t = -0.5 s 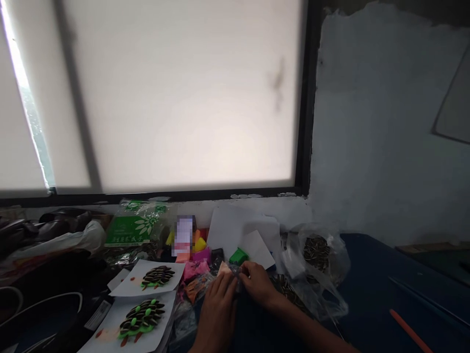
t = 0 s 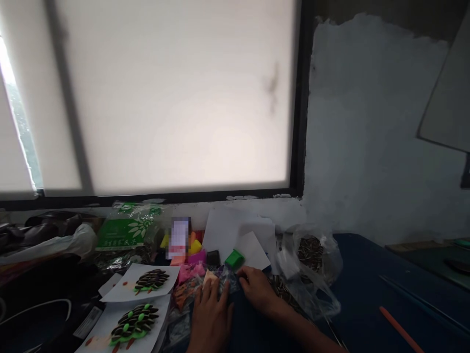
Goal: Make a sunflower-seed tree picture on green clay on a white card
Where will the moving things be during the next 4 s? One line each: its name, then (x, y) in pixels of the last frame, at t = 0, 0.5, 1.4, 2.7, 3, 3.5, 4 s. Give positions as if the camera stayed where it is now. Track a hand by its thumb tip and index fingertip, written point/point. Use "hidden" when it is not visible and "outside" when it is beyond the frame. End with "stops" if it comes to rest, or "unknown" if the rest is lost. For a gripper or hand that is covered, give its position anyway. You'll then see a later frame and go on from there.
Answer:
clear plastic bag of peach clay: (213, 281) (203, 282) (212, 283) stops
blank white card: (253, 251) (253, 251) (253, 251) (255, 259) (260, 247) (260, 296) (259, 347)
left hand: (225, 300)/(227, 281) (224, 300)/(227, 298) (222, 301)/(233, 308) (221, 304)/(233, 314) (221, 305)/(233, 313) (241, 286)/(234, 282) (242, 308)/(234, 304)
right hand: (242, 278)/(235, 279) (236, 263)/(230, 263) (248, 293)/(238, 293) (260, 258)/(262, 252) (262, 253)/(263, 248) (250, 334)/(247, 322) (273, 310)/(271, 290)

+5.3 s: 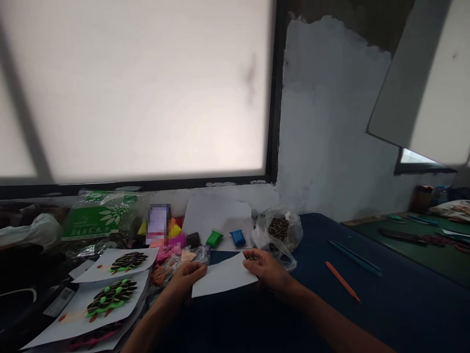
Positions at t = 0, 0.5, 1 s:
blank white card: (224, 276) (222, 344) (216, 349)
left hand: (212, 266)/(206, 276) (209, 275)/(209, 276) (207, 270)/(209, 282)
right hand: (242, 259)/(240, 254) (249, 317)/(261, 322) outside/(182, 338)

